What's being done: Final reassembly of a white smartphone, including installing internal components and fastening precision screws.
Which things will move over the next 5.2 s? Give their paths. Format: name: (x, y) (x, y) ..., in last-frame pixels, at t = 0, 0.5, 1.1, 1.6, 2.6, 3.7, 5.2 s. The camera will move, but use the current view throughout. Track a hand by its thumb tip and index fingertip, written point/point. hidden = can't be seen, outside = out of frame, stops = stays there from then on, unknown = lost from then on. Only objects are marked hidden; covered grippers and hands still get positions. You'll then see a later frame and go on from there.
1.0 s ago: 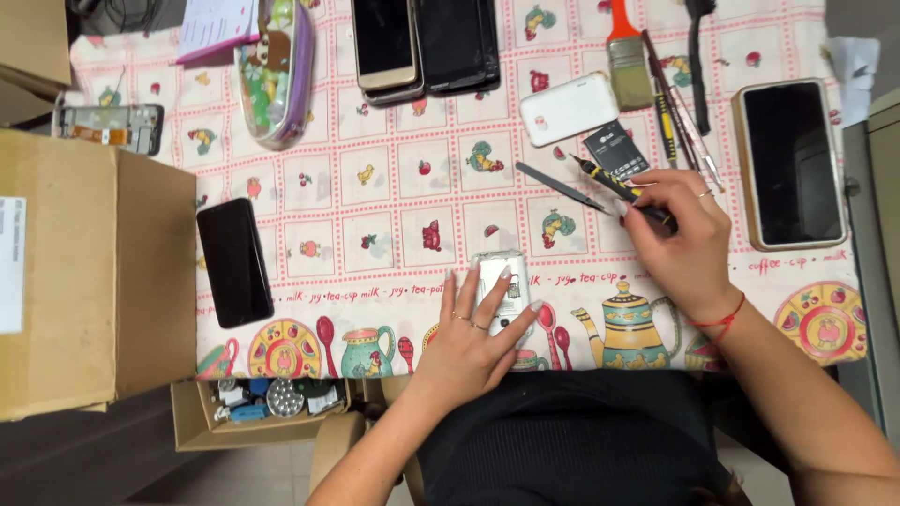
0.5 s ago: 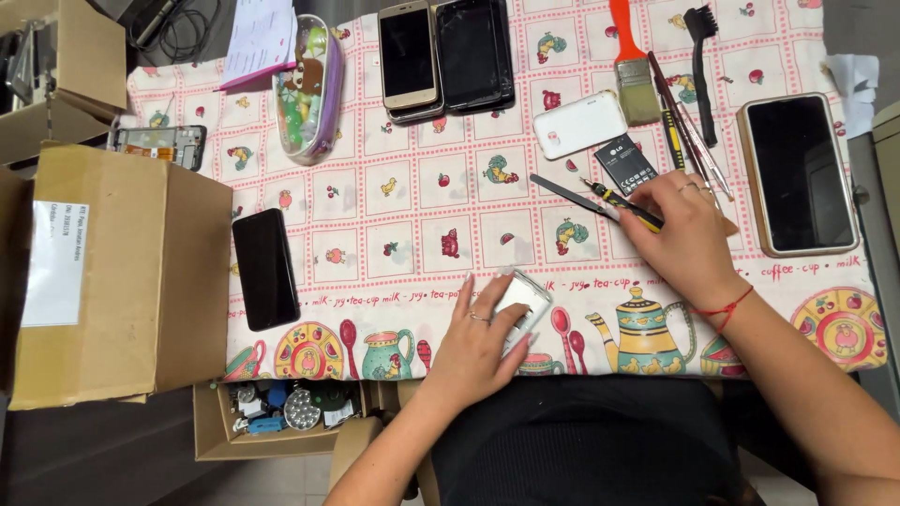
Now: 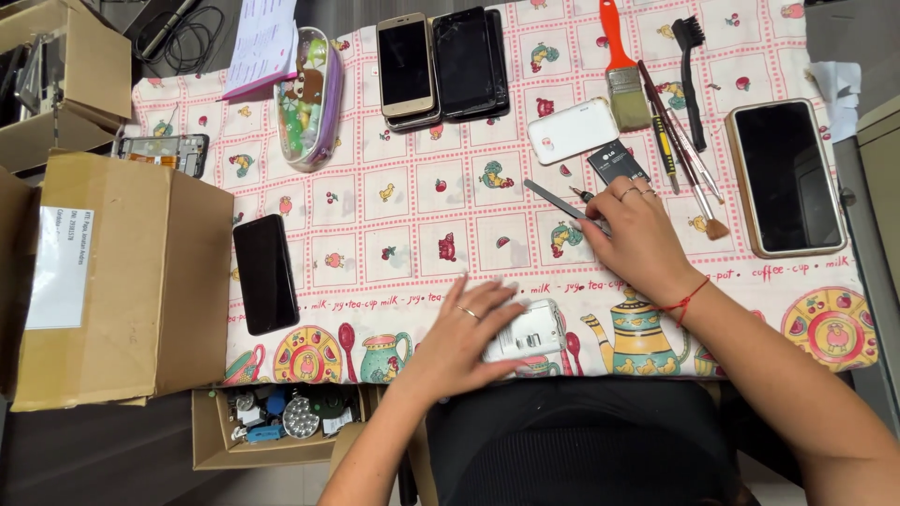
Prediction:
white smartphone body with open back: (525, 332) (517, 288) (554, 320) (550, 311) (549, 309) (543, 290) (541, 296)
black cleaning brush: (689, 79) (689, 79) (689, 79) (686, 75) (717, 85) (586, 283) (618, 301)
left hand: (526, 367)/(525, 305) (515, 327)/(489, 266) (556, 371)/(543, 287) (553, 366)/(541, 280) (555, 357)/(546, 285) (554, 333)/(532, 266) (560, 339)/(506, 289)
right hand: (585, 223)/(593, 216) (582, 223)/(593, 219) (667, 159)/(672, 175) (704, 156)/(710, 151) (698, 150)/(733, 97) (620, 311)/(586, 279) (647, 333)/(621, 292)

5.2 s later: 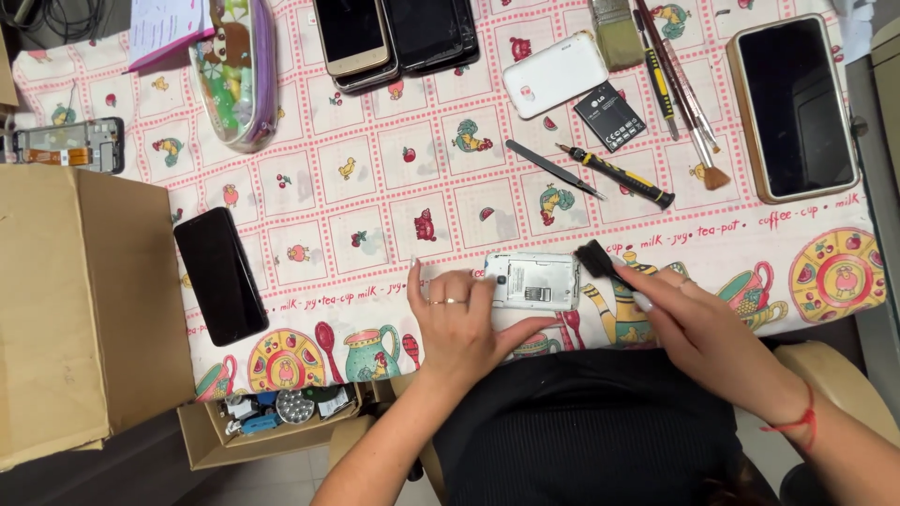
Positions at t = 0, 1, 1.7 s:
white smartphone body with open back: (532, 281) (533, 283) (555, 291)
black cleaning brush: (619, 281) (579, 258) (597, 257)
left hand: (557, 326)/(492, 277) (545, 310)/(521, 270) (573, 344)/(546, 297)
right hand: (650, 308)/(618, 265) (607, 282)/(580, 245) (626, 286)/(600, 244)

